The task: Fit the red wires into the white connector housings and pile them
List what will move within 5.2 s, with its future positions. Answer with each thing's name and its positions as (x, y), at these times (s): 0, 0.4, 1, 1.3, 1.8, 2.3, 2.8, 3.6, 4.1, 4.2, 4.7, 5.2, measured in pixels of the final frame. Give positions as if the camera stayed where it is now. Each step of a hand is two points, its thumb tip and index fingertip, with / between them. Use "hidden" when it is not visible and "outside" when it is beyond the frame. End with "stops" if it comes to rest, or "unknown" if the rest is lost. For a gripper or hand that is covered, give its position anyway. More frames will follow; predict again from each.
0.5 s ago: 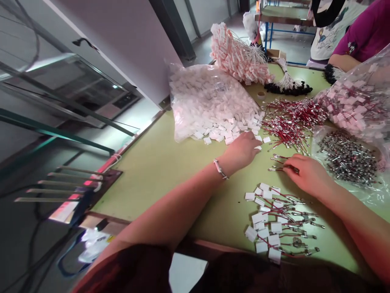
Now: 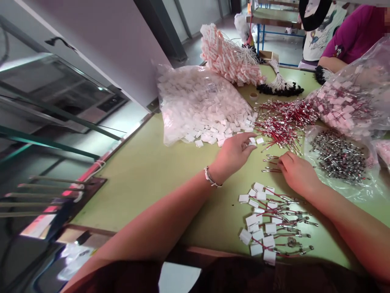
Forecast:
white connector housing: (252, 142) (263, 157) (263, 157) (264, 159) (267, 162) (270, 165) (265, 177) (261, 182) (261, 182) (261, 182) (261, 182) hidden
white connector housing: hidden hidden hidden hidden hidden hidden hidden (262, 152) (266, 160) (265, 162) (266, 166) (270, 173)
red wire with metal terminals: (275, 171) (275, 168) (276, 165) (276, 165) (276, 165) (277, 167) (276, 183) (278, 187) (278, 187) (278, 187) (278, 187) hidden
red wire with metal terminals: hidden hidden hidden hidden hidden hidden (284, 163) (279, 161) (278, 169) (278, 171) (289, 180) (289, 184)
left hand: (254, 147)/(256, 141) (263, 153)/(261, 151) (263, 155)/(262, 153) (265, 156)/(265, 156) (267, 157)/(265, 160) (271, 165)/(268, 164) (268, 156)/(265, 154) (265, 152)/(262, 150) (268, 163)/(266, 160) (266, 163)/(266, 160) (267, 166)/(267, 163) (269, 173)/(269, 170)
right hand: (280, 165)/(280, 167) (279, 167)/(278, 168) (279, 165)/(279, 167) (280, 165)/(278, 167) (280, 165)/(277, 168) (281, 168)/(280, 171) (271, 182)/(273, 188) (282, 165)/(281, 167) (278, 170)/(278, 179) (278, 171)/(279, 179) (278, 173)/(279, 182) (276, 177)/(279, 184)

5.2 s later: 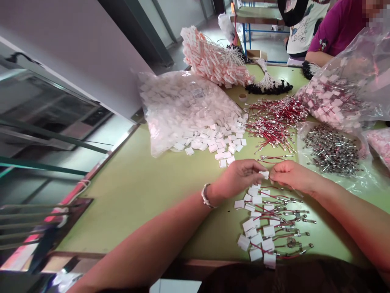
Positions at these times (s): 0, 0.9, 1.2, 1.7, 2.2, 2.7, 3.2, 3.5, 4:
white connector housing: (264, 175) (256, 184) (256, 184) (256, 184) (256, 184) (256, 184) hidden hidden hidden
white connector housing: hidden (239, 147) (243, 147) (254, 157) (255, 160) (258, 167) (261, 171) (263, 172) (261, 176)
red wire with metal terminals: (283, 184) (273, 189) (273, 189) (273, 189) (273, 189) (273, 189) hidden hidden hidden
red wire with metal terminals: (274, 161) (268, 162) (269, 163) (269, 167) (269, 166) (271, 176) (270, 177) (272, 177) (275, 188)
left hand: (263, 175)/(263, 172) (241, 150)/(239, 146) (244, 150)/(245, 145) (255, 158)/(255, 155) (256, 161)/(257, 158) (260, 170)/(260, 166) (261, 175)/(261, 172) (265, 174)/(263, 172) (233, 151)/(237, 149)
right hand: (270, 178)/(273, 185) (273, 163)/(272, 164) (277, 164)/(276, 165) (269, 168)/(266, 174) (271, 167)/(270, 172) (268, 175)/(270, 184) (267, 178)/(272, 185) (267, 174)/(272, 182) (275, 159)/(273, 159)

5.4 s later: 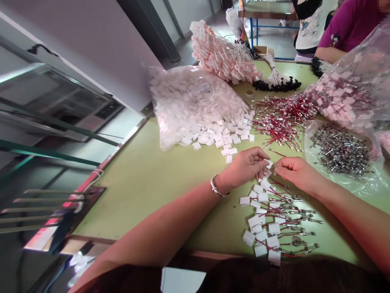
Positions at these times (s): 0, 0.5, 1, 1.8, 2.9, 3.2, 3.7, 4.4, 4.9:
white connector housing: (269, 164) (266, 173) (266, 173) (266, 173) hidden hidden hidden hidden hidden
white connector housing: hidden hidden hidden (260, 159) (268, 163) (268, 169) (268, 178) stops
white connector housing: hidden (241, 161) (253, 153) (253, 153) (253, 153) (253, 153) (252, 149) (251, 144) (250, 145)
red wire with metal terminals: (277, 168) (278, 183) (280, 184) (280, 184) hidden hidden hidden hidden hidden
red wire with metal terminals: (280, 154) (280, 154) (278, 157) (276, 164) (277, 167) (280, 169) (280, 192) stops
red wire with metal terminals: hidden hidden hidden hidden hidden hidden (274, 140) (270, 159) (270, 159)
left hand: (270, 163)/(266, 162) (247, 166)/(248, 156) (250, 156)/(251, 148) (262, 163)/(261, 157) (271, 165)/(270, 161) (277, 172)/(282, 173) (268, 164)/(270, 163) (253, 147)/(256, 143) (259, 147)/(262, 143)
right hand: (273, 170)/(279, 177) (274, 180)/(278, 187) (283, 157)/(283, 160) (276, 165)/(279, 171) (278, 169)/(279, 176) (279, 174)/(281, 182) (277, 135)/(283, 132) (282, 152)/(283, 154) (319, 136)/(318, 141)

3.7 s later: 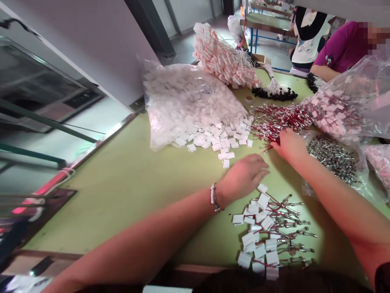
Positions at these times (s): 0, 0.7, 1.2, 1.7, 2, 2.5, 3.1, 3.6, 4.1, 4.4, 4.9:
red wire with metal terminals: (272, 146) (267, 165) (267, 165) (271, 161) (272, 158) (274, 151) (277, 142) (289, 164) (289, 171) (291, 173) hidden
left hand: (267, 171)/(268, 169) (252, 153)/(255, 149) (258, 153)/(261, 150) (276, 161)/(273, 161) (279, 161)/(279, 159) (279, 162)/(278, 167) (278, 142)/(279, 144) (290, 166)/(289, 174) (288, 172)/(283, 174) stops
right hand: (275, 142)/(281, 140) (279, 159)/(280, 162) (316, 146)/(314, 151) (318, 165)/(321, 168) (315, 163)/(313, 167) (323, 166)/(318, 165) (315, 167)/(315, 170) (299, 167)/(298, 169) (297, 174)/(299, 180) (296, 176)/(301, 182) (320, 156)/(318, 161)

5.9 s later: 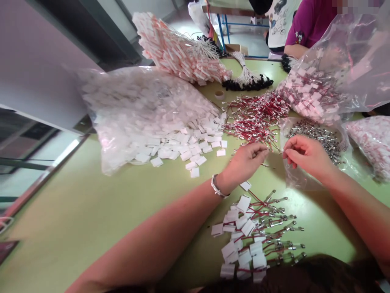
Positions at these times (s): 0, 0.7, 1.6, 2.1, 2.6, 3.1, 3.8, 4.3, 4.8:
red wire with metal terminals: (269, 151) (269, 157) (257, 163) stops
red wire with metal terminals: hidden hidden (250, 147) (243, 127) (268, 153) (270, 156) (270, 159) (252, 171) (252, 171)
small metal clip: (283, 153) (274, 156) (272, 167) (272, 167) hidden hidden hidden hidden hidden
small metal clip: hidden hidden hidden hidden (277, 151) (276, 155) (275, 158) (269, 166) (268, 169)
left hand: (266, 152)/(267, 156) (267, 160)/(269, 166) (255, 133)/(256, 136) (244, 119)/(240, 125) (268, 154)/(264, 165) (269, 158)/(265, 167) (267, 160)/(263, 169) (245, 150)/(250, 152) (239, 154)/(240, 160)
right hand: (285, 151)/(285, 151) (273, 159)/(276, 161) (299, 145)/(297, 146) (303, 144)/(304, 145) (280, 153)/(278, 154) (277, 156)/(277, 161) (276, 160)/(278, 166) (273, 166)/(271, 172) unknown

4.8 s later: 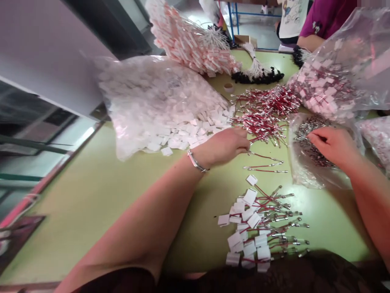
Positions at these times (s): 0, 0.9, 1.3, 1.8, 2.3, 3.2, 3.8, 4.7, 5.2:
red wire with metal terminals: (251, 142) (267, 141) (273, 159) (275, 149) (276, 150) (277, 163) (260, 168) stops
small metal clip: hidden hidden hidden (281, 149) (283, 147) (280, 162) (275, 165) stops
left hand: (248, 149)/(247, 154) (269, 143)/(268, 150) (273, 157)/(269, 162) (275, 149)/(274, 157) (276, 152)/(273, 161) (268, 164)/(269, 169) (252, 138)/(250, 143) (253, 135)/(254, 140) (264, 141)/(263, 146)

